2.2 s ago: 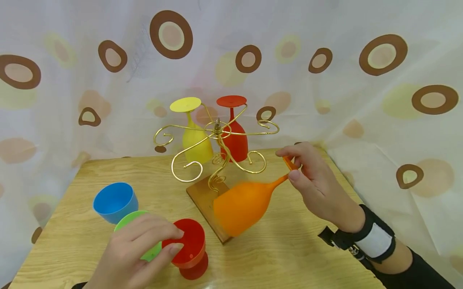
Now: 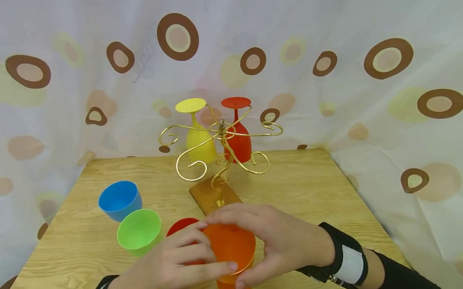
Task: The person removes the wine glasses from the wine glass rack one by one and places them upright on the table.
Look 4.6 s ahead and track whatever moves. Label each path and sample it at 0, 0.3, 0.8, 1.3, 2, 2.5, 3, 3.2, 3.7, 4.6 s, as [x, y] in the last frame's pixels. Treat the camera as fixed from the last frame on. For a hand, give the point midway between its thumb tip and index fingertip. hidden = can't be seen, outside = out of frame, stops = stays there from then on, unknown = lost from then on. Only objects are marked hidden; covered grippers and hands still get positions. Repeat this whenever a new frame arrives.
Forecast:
orange plastic wine glass: [231, 252] [235, 253] [246, 230] [244, 230] [248, 234] [240, 229] [242, 230] [238, 228] stops
left hand: [232, 277] [222, 267] [190, 260] [183, 259] [182, 258] stops
right hand: [225, 248] [229, 242] [243, 221] [240, 221] [243, 223] [238, 218] [240, 225] [237, 219] [240, 213] unknown

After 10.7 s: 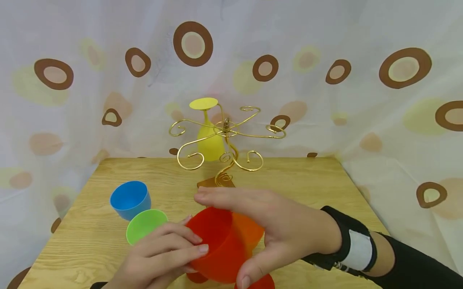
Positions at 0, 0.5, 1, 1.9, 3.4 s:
red plastic wine glass: [222, 245] [243, 255] [299, 212] [277, 197] [279, 204]
left hand: [207, 257] [219, 262] [180, 241] [184, 247] unknown
right hand: [222, 232] [226, 248] [284, 193] [274, 187] unknown

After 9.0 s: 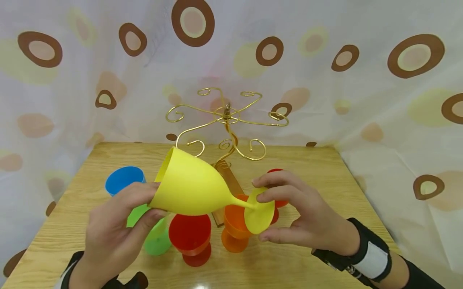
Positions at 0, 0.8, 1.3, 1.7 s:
yellow plastic wine glass: [198, 188] [242, 237] [285, 229] [343, 153]
left hand: [173, 205] [231, 238] [207, 247] [189, 236]
right hand: [264, 217] [251, 207] [299, 198] [368, 132]

